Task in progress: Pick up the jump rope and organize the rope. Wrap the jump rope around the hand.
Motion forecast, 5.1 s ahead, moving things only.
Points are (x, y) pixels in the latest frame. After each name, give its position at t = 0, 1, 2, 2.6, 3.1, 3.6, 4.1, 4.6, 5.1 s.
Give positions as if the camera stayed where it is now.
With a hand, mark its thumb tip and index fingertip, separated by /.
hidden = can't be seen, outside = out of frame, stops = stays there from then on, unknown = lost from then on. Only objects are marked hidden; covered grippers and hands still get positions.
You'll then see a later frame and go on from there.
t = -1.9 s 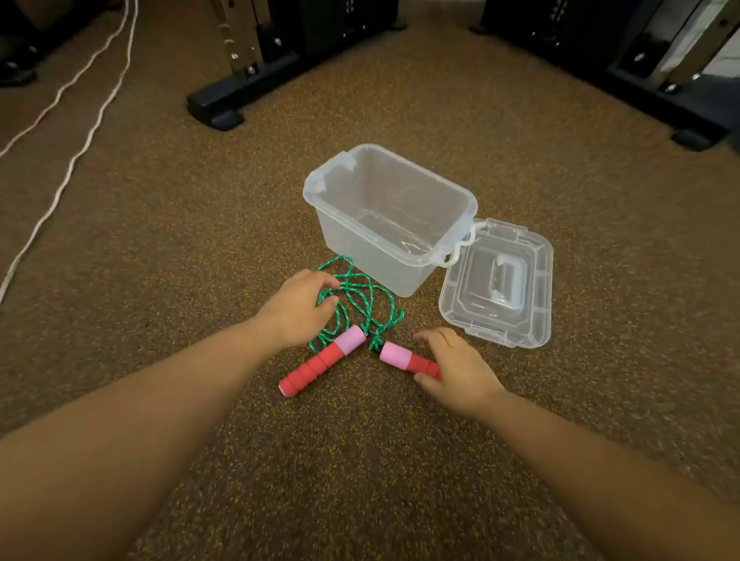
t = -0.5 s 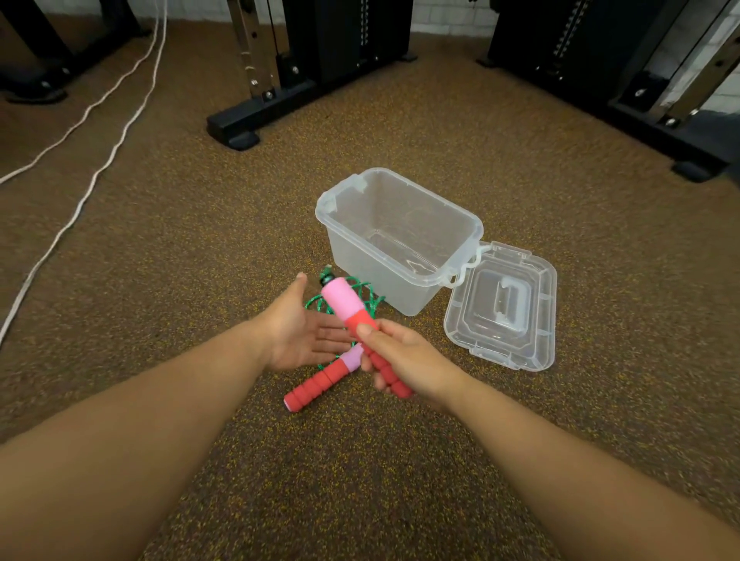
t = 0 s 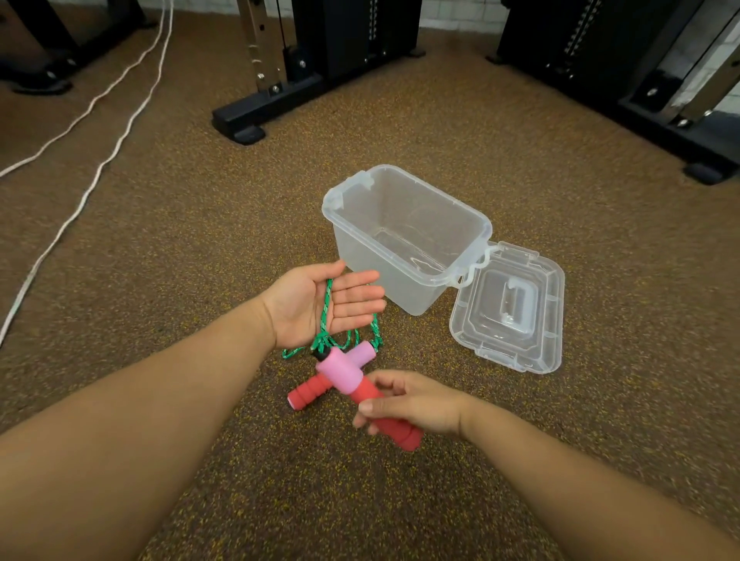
green jump rope with red and pink handles: (330, 345) (330, 337) (349, 329) (350, 310) (350, 303) (359, 324) (355, 305) (347, 280) (331, 269)
left hand: (344, 266)/(380, 285) (365, 265)/(388, 284) (389, 253)/(408, 338) (375, 240)/(403, 254) (358, 233)/(381, 248) (392, 245)/(420, 325) (381, 235)/(407, 248) (337, 217)/(356, 210) (296, 205)/(311, 213)
right hand: (358, 410)/(350, 399) (378, 327)/(382, 347) (398, 259)/(407, 274) (407, 303)/(404, 329) (365, 299)/(392, 323) (417, 244)/(423, 271) (411, 279)/(406, 312) (384, 279)/(384, 301) (370, 272)/(369, 291)

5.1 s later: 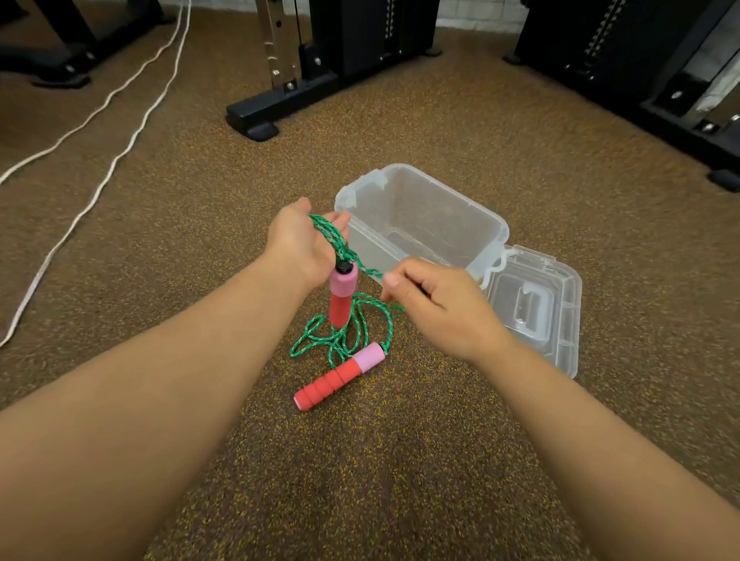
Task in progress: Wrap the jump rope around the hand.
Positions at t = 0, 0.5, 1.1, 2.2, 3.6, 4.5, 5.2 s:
green jump rope with red and pink handles: (343, 268) (365, 299) (362, 264) (363, 296) (354, 297) (320, 271) (333, 241)
left hand: (310, 202)/(324, 211) (401, 213)/(429, 301) (364, 190)/(396, 192) (406, 213)/(429, 250) (422, 207)/(409, 247) (344, 174)/(341, 204) (318, 144)/(339, 160)
right hand: (385, 272)/(384, 293) (432, 231)/(431, 257) (403, 288)/(402, 320) (423, 247)/(413, 282) (450, 215)/(440, 250) (471, 224)/(462, 219) (426, 265)/(415, 284)

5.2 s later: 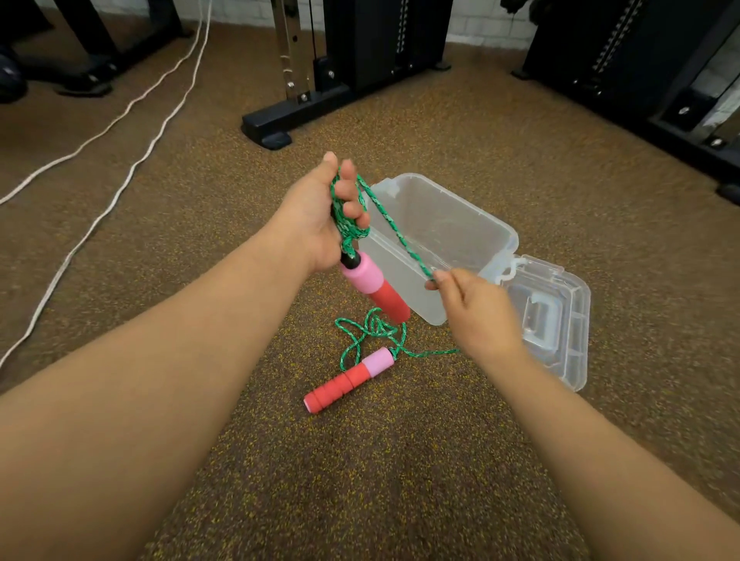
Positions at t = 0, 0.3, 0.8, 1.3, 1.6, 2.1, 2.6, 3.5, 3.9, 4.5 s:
green jump rope with red and pink handles: (349, 245) (354, 251) (368, 287) (372, 261) (370, 261) (378, 278) (366, 291) (375, 250) (401, 240) (397, 246)
left hand: (338, 153)/(359, 168) (336, 161)/(376, 201) (439, 241)/(444, 298) (398, 196)/(417, 203) (383, 193)/(401, 217) (445, 212)/(439, 276) (433, 205)/(419, 250) (379, 180)/(406, 214) (417, 189)/(397, 248) (422, 212)/(386, 256)
right hand: (439, 270)/(427, 289) (372, 278)/(373, 303) (443, 219)/(438, 258) (405, 279)/(398, 305) (382, 282)/(379, 315) (448, 223)/(437, 254) (459, 236)/(441, 268) (372, 274)/(389, 301) (420, 243)/(420, 232) (475, 209)/(471, 232)

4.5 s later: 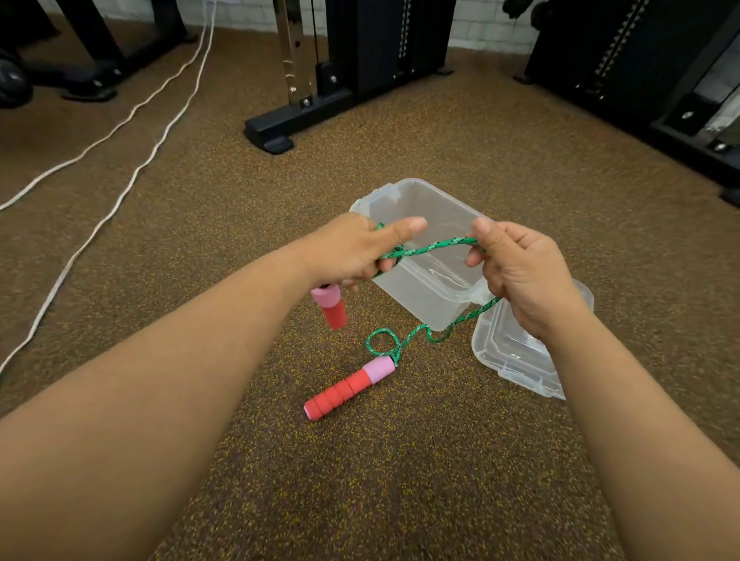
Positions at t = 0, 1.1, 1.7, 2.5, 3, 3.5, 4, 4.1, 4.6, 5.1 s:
green jump rope with red and pink handles: (398, 253) (382, 252) (398, 283) (358, 250) (386, 254) (397, 262) (374, 233) (363, 225) (367, 259) (362, 245)
left hand: (423, 219)/(386, 264) (373, 149)/(417, 242) (447, 239)/(441, 313) (370, 181)/(388, 203) (402, 197)/(397, 274) (423, 214)/(406, 281) (385, 166)/(368, 221) (367, 154)/(357, 210) (362, 149)/(381, 205) (329, 149)/(376, 210)
right hand: (477, 217)/(472, 240) (373, 277)/(391, 302) (453, 219)/(467, 268) (383, 294)/(387, 323) (407, 253)/(389, 283) (422, 236)/(416, 266) (425, 264)/(404, 280) (426, 266)/(407, 281) (428, 270)/(420, 302) (377, 291)/(362, 315)

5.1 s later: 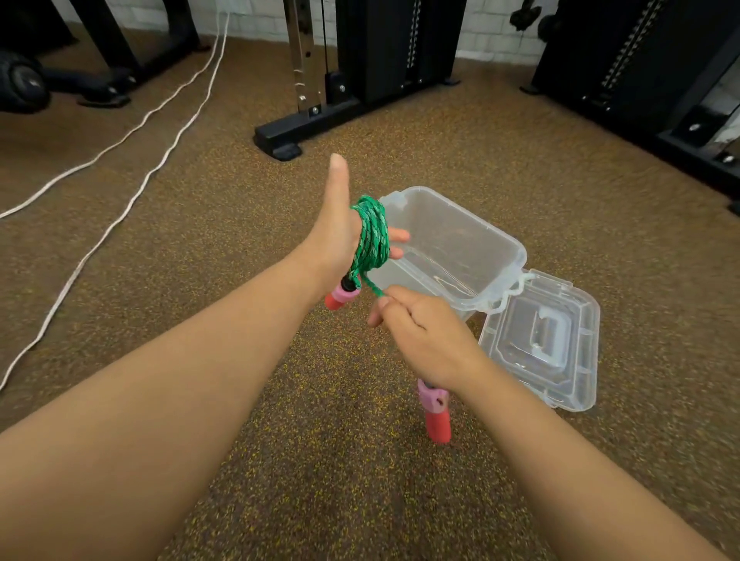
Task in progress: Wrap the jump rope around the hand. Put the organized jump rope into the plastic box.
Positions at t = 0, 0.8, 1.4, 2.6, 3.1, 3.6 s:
green jump rope with red and pink handles: (370, 252) (411, 294) (401, 308) (421, 292) (406, 286) (379, 291)
left hand: (340, 158)/(384, 217) (446, 225)/(404, 271) (437, 267)/(426, 275) (420, 268)/(429, 260) (396, 252)/(406, 249) (369, 262)/(390, 256)
right hand: (384, 298)/(369, 322) (445, 232)/(430, 249) (409, 281)/(396, 271) (437, 266)/(429, 257) (486, 256)/(497, 233) (471, 288)/(497, 282)

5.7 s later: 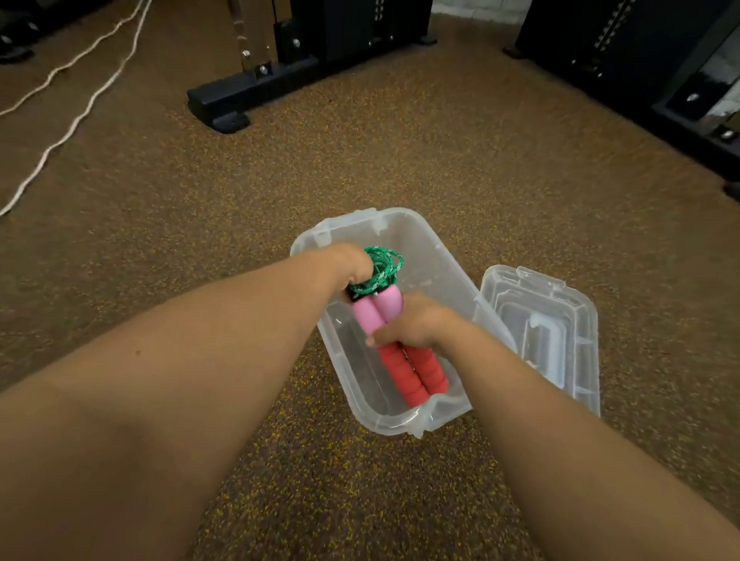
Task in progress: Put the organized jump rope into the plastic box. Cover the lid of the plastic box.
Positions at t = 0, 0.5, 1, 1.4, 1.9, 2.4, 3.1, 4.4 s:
green jump rope with red and pink handles: (379, 303) (378, 309) (379, 317) (386, 315) (393, 320) stops
clear plastic lid with handle: (542, 342) (542, 342) (542, 342) (542, 342) (542, 342) (540, 354) (612, 369) (445, 293)
left hand: (360, 280)/(370, 288) (363, 296)/(364, 310) (358, 287)/(349, 291) (379, 266)/(373, 261) (655, 337)/(672, 312) (559, 436)/(553, 383) (609, 425)/(628, 389) (383, 281)/(373, 256)
right hand: (362, 346)/(379, 318) (373, 340)/(392, 310) (405, 319)/(414, 308) (486, 263)/(463, 249) (633, 406)/(614, 392) (609, 457)/(588, 422) (726, 446)/(724, 449) (530, 267)/(517, 241)

